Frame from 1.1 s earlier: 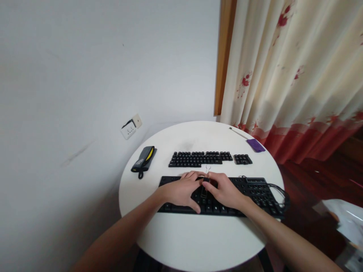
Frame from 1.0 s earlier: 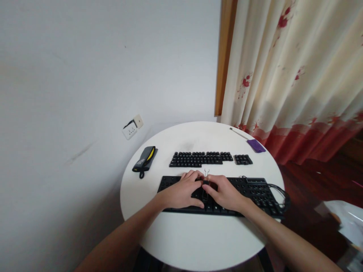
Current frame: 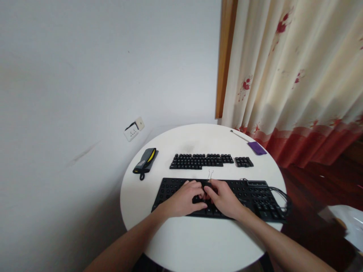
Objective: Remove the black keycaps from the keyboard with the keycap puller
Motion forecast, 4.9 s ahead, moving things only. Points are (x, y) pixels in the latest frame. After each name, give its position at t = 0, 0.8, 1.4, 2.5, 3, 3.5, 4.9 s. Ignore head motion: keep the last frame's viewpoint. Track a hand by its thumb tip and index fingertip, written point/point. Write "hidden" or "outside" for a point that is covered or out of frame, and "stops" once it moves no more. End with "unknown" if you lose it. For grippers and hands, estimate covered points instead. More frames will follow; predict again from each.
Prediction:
wire keycap puller with black handle: (208, 185) (230, 162) (228, 163) (228, 165) (228, 165) (216, 176) (213, 196)
small black keycap: (203, 199) (222, 171) (212, 165) (204, 167) stops
left hand: (207, 206)/(204, 203) (222, 174)/(223, 174) (215, 168)/(215, 165) (204, 170)/(205, 160) (204, 169)/(204, 159) (208, 170)/(210, 165) (202, 205)/(205, 199)
right hand: (205, 187)/(205, 195) (226, 160)/(227, 166) (224, 162)/(226, 169) (224, 164)/(225, 172) (223, 165)/(224, 173) (214, 178)/(216, 183) (210, 200)/(216, 206)

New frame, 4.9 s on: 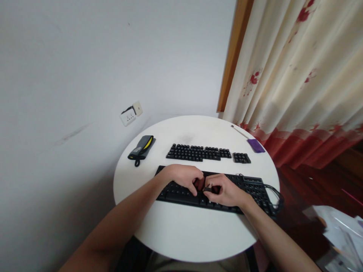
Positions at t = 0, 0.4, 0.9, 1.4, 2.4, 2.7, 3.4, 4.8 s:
wire keycap puller with black handle: (208, 189) (208, 175) (222, 162) (224, 160) (225, 161) (228, 160) (230, 158) (221, 164)
small black keycap: (206, 196) (205, 189) (211, 168) (212, 165) (215, 169) (212, 161) (206, 161) (204, 159)
left hand: (195, 196)/(199, 191) (196, 197)/(199, 192) (213, 175)/(213, 172) (212, 168)/(215, 165) (215, 171)/(218, 171) (214, 164)/(214, 161) (208, 165)/(207, 159) (207, 162)/(204, 148)
right hand: (205, 192)/(209, 198) (205, 178)/(205, 185) (218, 162)/(217, 166) (219, 160)/(218, 163) (220, 160)/(220, 165) (224, 158)/(222, 166) (227, 157)/(224, 164) (219, 164)/(216, 172)

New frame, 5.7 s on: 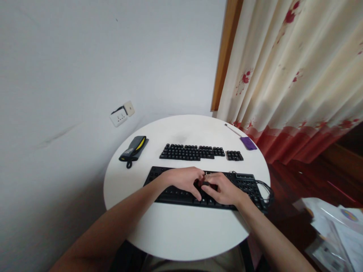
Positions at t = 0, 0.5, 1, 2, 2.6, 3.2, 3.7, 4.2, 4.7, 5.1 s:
wire keycap puller with black handle: (205, 184) (208, 175) (207, 179) (222, 160) (221, 160) (226, 158) (226, 158) (227, 158) (234, 157) (235, 157)
small black keycap: (208, 194) (208, 194) (205, 192) (209, 167) (211, 169) (204, 160) stops
left hand: (202, 202)/(200, 191) (205, 202)/(202, 191) (202, 199)/(201, 190) (210, 171)/(211, 168) (211, 173)/(214, 170) (206, 164)/(206, 162) (203, 162)/(204, 155) (202, 161)/(203, 153) (217, 183)/(219, 185) (225, 200)/(222, 198)
right hand: (203, 187)/(208, 194) (204, 178)/(204, 188) (203, 182)/(206, 192) (217, 159)/(213, 165) (216, 159)/(215, 168) (222, 157)/(217, 163) (222, 157)/(217, 164) (222, 157)/(217, 165) (231, 155)/(224, 161) (232, 155)/(225, 161)

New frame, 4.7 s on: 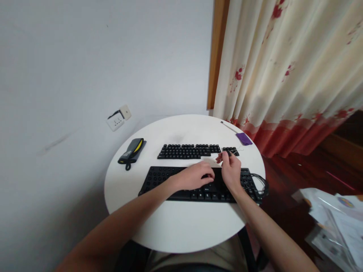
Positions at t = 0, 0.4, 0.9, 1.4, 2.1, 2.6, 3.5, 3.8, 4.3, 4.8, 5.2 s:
wire keycap puller with black handle: (228, 153) (228, 153) (228, 154) (228, 153) (234, 152) (234, 152) (233, 152) (233, 152) (233, 152) (264, 158) (253, 166)
black wired keyboard: (200, 184) (200, 184) (200, 184) (200, 184) (200, 184) (200, 184) (200, 184) (200, 184) (200, 184) (199, 183) (191, 185)
wide black keycap: hidden hidden hidden (209, 184) (207, 159) stops
left hand: (213, 179)/(215, 181) (221, 195)/(219, 193) (220, 189)/(217, 190) (209, 191)/(211, 184) (207, 163)/(207, 160) (209, 161)/(208, 158) (206, 159)/(205, 156) (207, 159)/(205, 156) (206, 157)/(205, 154) (218, 185)/(218, 170) (218, 208)/(221, 170)
right hand: (225, 151)/(219, 158) (226, 152)/(219, 157) (225, 152)/(219, 157) (225, 151)/(219, 157) (232, 150)/(223, 156) (231, 150)/(223, 156) (231, 151)/(223, 156) (230, 151)/(223, 157) (230, 150)/(223, 157) (260, 155)/(252, 158) (248, 163)/(241, 165)

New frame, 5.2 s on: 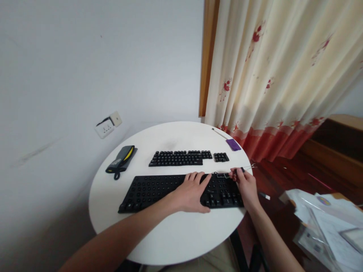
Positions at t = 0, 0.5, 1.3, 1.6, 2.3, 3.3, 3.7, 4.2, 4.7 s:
wire keycap puller with black handle: (241, 170) (229, 174) (207, 182) (204, 191) (214, 178) (221, 176) (221, 176) (221, 176) (226, 178)
black wired keyboard: (183, 192) (173, 193) stops
small black keycap: hidden hidden (202, 197) (202, 197) (207, 189) (204, 172) (209, 163) stops
left hand: (209, 214)/(212, 176) (208, 194)/(210, 190) (197, 184)/(200, 190) (201, 201)/(200, 199) (206, 195)/(207, 190) (205, 175)/(205, 171) (213, 166)/(213, 163) (210, 165)/(209, 161) (210, 162)/(208, 154)
right hand: (237, 168)/(231, 170) (225, 174)/(223, 177) (205, 184)/(204, 189) (203, 193)/(201, 197) (212, 179)/(211, 187) (219, 176)/(216, 185) (219, 177)/(216, 185) (218, 178)/(216, 186) (224, 177)/(220, 184)

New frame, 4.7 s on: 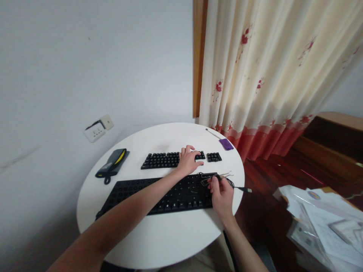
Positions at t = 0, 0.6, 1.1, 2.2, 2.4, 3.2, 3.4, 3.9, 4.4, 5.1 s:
wire keycap puller with black handle: (217, 178) (213, 182) (211, 191) (216, 177) (218, 177) (217, 176) (219, 175) (231, 174) (229, 174) (228, 174)
small black keycap: hidden hidden hidden (209, 187) (211, 186) (211, 187) (212, 189) (211, 163) stops
left hand: (203, 163)/(201, 155) (209, 199)/(208, 194) (209, 200)/(207, 196) (210, 193)/(213, 187) (209, 189)/(213, 184) (210, 192)/(212, 188) (211, 192)/(214, 190) (213, 165)/(214, 163) (212, 167)/(211, 162) (214, 163)/(209, 157)
right hand: (215, 177)/(211, 184) (211, 183)/(211, 190) (207, 191)/(210, 199) (215, 179)/(213, 184) (216, 179)/(213, 183) (216, 178)/(215, 183) (217, 178)/(216, 184) (230, 172)/(225, 178) (228, 173)/(223, 179) (227, 173)/(222, 178)

